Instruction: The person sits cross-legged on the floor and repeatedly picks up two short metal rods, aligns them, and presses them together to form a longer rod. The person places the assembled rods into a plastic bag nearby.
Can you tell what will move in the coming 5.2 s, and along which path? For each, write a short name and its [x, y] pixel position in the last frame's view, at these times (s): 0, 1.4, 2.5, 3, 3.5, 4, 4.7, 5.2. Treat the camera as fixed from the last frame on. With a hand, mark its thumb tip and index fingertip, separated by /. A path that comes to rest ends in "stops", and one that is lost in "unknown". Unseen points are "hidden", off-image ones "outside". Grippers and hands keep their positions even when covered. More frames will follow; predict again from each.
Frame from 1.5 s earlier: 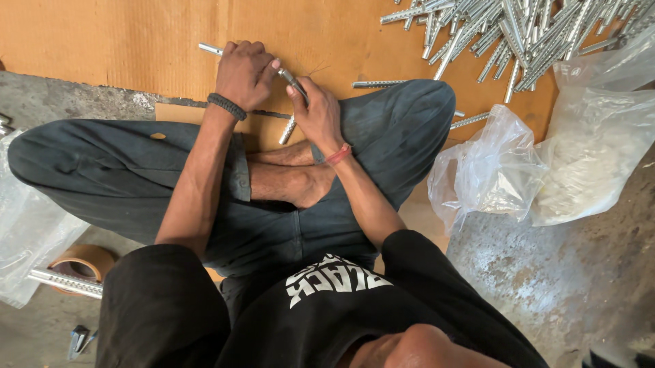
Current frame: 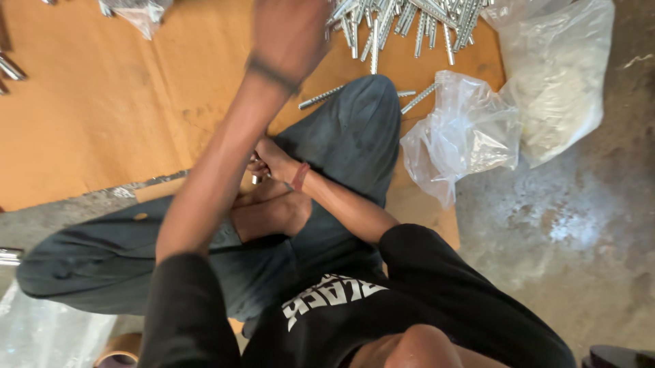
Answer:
small metal hand tool: [256, 174] [221, 89] hidden [222, 91] [218, 86] [217, 81] [230, 109] [221, 122]
perforated metal rod: hidden [198, 111] [204, 136] [195, 109] [194, 108] [198, 109] [219, 134] [184, 115]
left hand: [299, 53]/[293, 41] [224, 89]/[215, 85] [240, 111]/[229, 107] [226, 90]/[213, 91] [224, 87]/[212, 87] [222, 81]/[204, 74] [192, 92]/[208, 108] [141, 90]/[156, 75]
right hand: [246, 144]/[258, 155] outside unknown

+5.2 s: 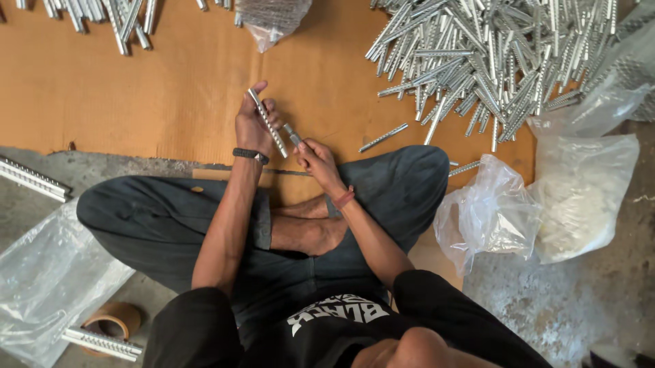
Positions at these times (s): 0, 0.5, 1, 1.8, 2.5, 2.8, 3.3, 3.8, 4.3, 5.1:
small metal hand tool: [295, 139] [299, 155] [288, 162] [284, 160] [281, 158] [284, 156] [279, 152] [295, 148] [307, 139] [295, 146]
perforated metal rod: [267, 123] [248, 119] [257, 122] [309, 122] hidden hidden hidden hidden hidden hidden
perforated metal rod: hidden hidden hidden hidden hidden [139, 27] [245, 102] [246, 92] [261, 118] [266, 118]
left hand: [244, 93]/[260, 85] [213, 98]/[226, 92] [228, 96]/[250, 109] [317, 102]/[318, 96] [157, 16]/[149, 2] outside [250, 107]/[250, 100] [234, 86]/[251, 101] [270, 112]/[260, 119] [272, 112]/[262, 117]
right hand: [302, 144]/[296, 153] [294, 156]/[297, 159] [292, 161]/[290, 174] [279, 154]/[276, 169] [285, 154]/[279, 169] [287, 151]/[280, 166] [283, 161]/[280, 163] [297, 154]/[296, 156] [309, 147]/[308, 145] [297, 151]/[298, 146]

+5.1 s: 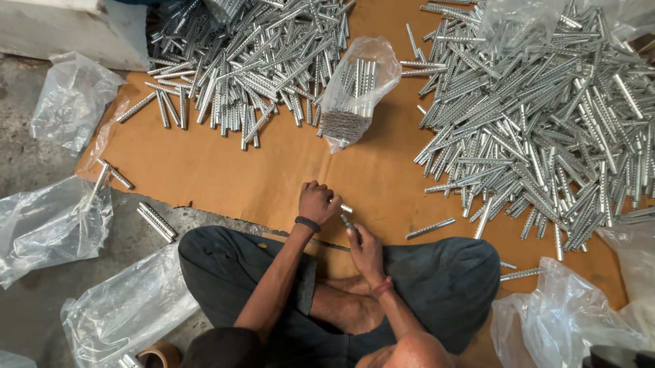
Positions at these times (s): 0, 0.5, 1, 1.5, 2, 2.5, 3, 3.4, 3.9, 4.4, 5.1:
small metal hand tool: [349, 225] [360, 228] [349, 245] [329, 247] [331, 247] [333, 246] [334, 239] [339, 234] [339, 232] [335, 242] [338, 241]
perforated metal rod: [330, 201] [326, 203] [328, 211] [311, 197] hidden hidden hidden hidden hidden hidden hidden
perforated metal rod: [259, 123] [259, 123] [259, 123] [259, 123] [259, 123] [259, 123] [289, 150] [320, 196] [314, 197] [332, 195] hidden
left hand: [335, 196]/[327, 200] [336, 201]/[327, 206] [342, 212]/[334, 212] [299, 172]/[309, 184] [507, 87]/[500, 86] [263, 144]/[258, 135] [294, 160]/[295, 150] [322, 200]/[323, 195] [316, 197]/[322, 201] [338, 193]/[338, 197] [241, 133]/[219, 124]
right hand: [350, 228]/[352, 226] [357, 232]/[359, 229] [348, 242]/[343, 249] [333, 242]/[327, 255] [336, 243]/[337, 255] [336, 241]/[331, 252] [337, 236]/[332, 247] [336, 239]/[338, 247] [338, 238]/[342, 239] [335, 241]/[331, 249] [341, 241]/[336, 252]

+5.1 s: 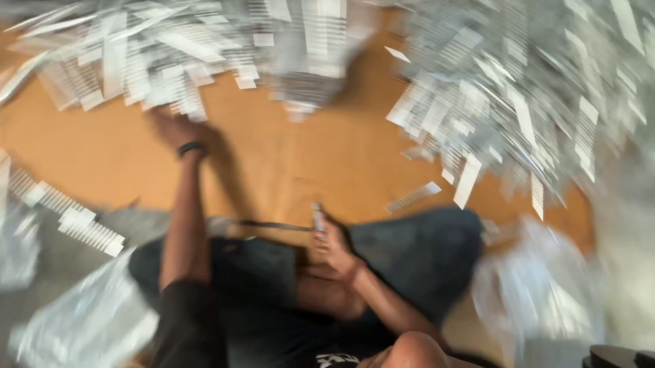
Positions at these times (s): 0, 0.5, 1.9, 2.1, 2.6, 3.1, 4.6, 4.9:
small metal hand tool: [318, 219] [311, 221] hidden hidden [316, 213] [347, 209] [331, 219] [332, 216]
perforated metal rod: hidden [199, 114] [432, 79] hidden hidden hidden hidden hidden
perforated metal rod: hidden hidden [268, 115] [268, 115] [280, 159] [306, 193] hidden hidden
perforated metal rod: hidden hidden hidden hidden [170, 119] [170, 119] [170, 119] [161, 109]
left hand: [178, 106]/[143, 99] [219, 118]/[220, 114] [437, 105]/[424, 84] [355, 103]/[353, 92] [285, 149]/[289, 150] [319, 187]/[315, 197] [209, 104]/[200, 96] [186, 116]/[179, 117]
right hand: [321, 218]/[317, 231] [313, 218]/[309, 230] [322, 223]/[318, 227] [322, 221]/[314, 231] [319, 217]/[313, 229] [342, 211]/[345, 209] [331, 220]/[335, 230] [332, 217]/[335, 228]

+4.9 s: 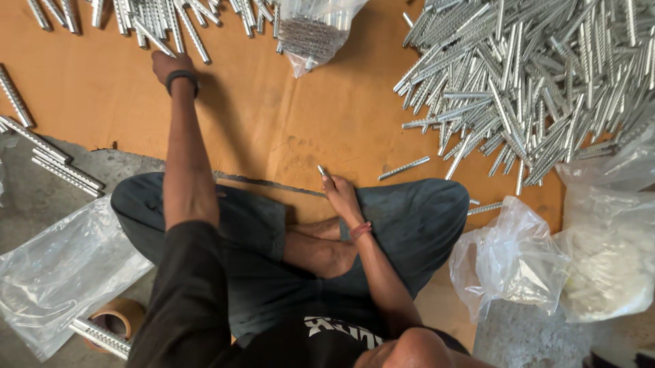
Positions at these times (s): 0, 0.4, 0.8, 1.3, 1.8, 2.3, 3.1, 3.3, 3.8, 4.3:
small metal hand tool: [324, 176] [317, 175] [326, 183] [317, 188] [316, 185] [314, 177] [332, 167] [331, 183] [316, 189] [321, 181]
perforated metal rod: [156, 40] [274, 125] [294, 136] [290, 99] hidden hidden hidden hidden hidden hidden
perforated metal rod: hidden hidden hidden hidden hidden [241, 102] [295, 152] [289, 152] [287, 159] [353, 112]
left hand: [182, 53]/[173, 54] [277, 122]/[280, 124] [298, 130]/[303, 136] [307, 105]/[307, 119] [245, 25]/[217, 18] [243, 94]/[250, 97] [314, 149]/[312, 155] [313, 162]/[308, 162] [310, 168]/[295, 170] [375, 120]/[370, 117]
right hand: [324, 177]/[325, 188] [318, 179]/[318, 189] [319, 180]/[326, 184] [323, 182]/[316, 195] [320, 177]/[312, 190] [319, 175]/[313, 187] [329, 173]/[332, 172] [325, 185]/[332, 184] [318, 192]/[317, 202] [323, 185]/[326, 188]

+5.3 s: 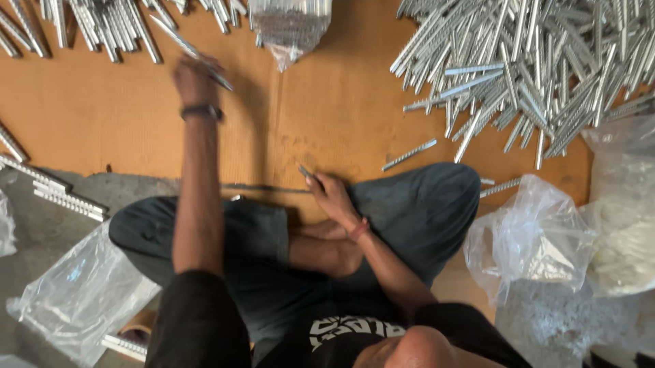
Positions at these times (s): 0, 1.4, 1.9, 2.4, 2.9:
small metal hand tool: [308, 176] [318, 194] [309, 183] [311, 178] [336, 175]
perforated metal rod: hidden hidden hidden [275, 132] [294, 156]
left hand: [189, 46]/[192, 45] [338, 40]/[332, 23] [241, 28]/[227, 27] [283, 134]/[283, 128] [308, 148]/[300, 160]
right hand: [308, 181]/[312, 186] [316, 180]/[316, 194] [313, 177]/[306, 192] [311, 181]/[311, 192] [332, 178]/[335, 178]

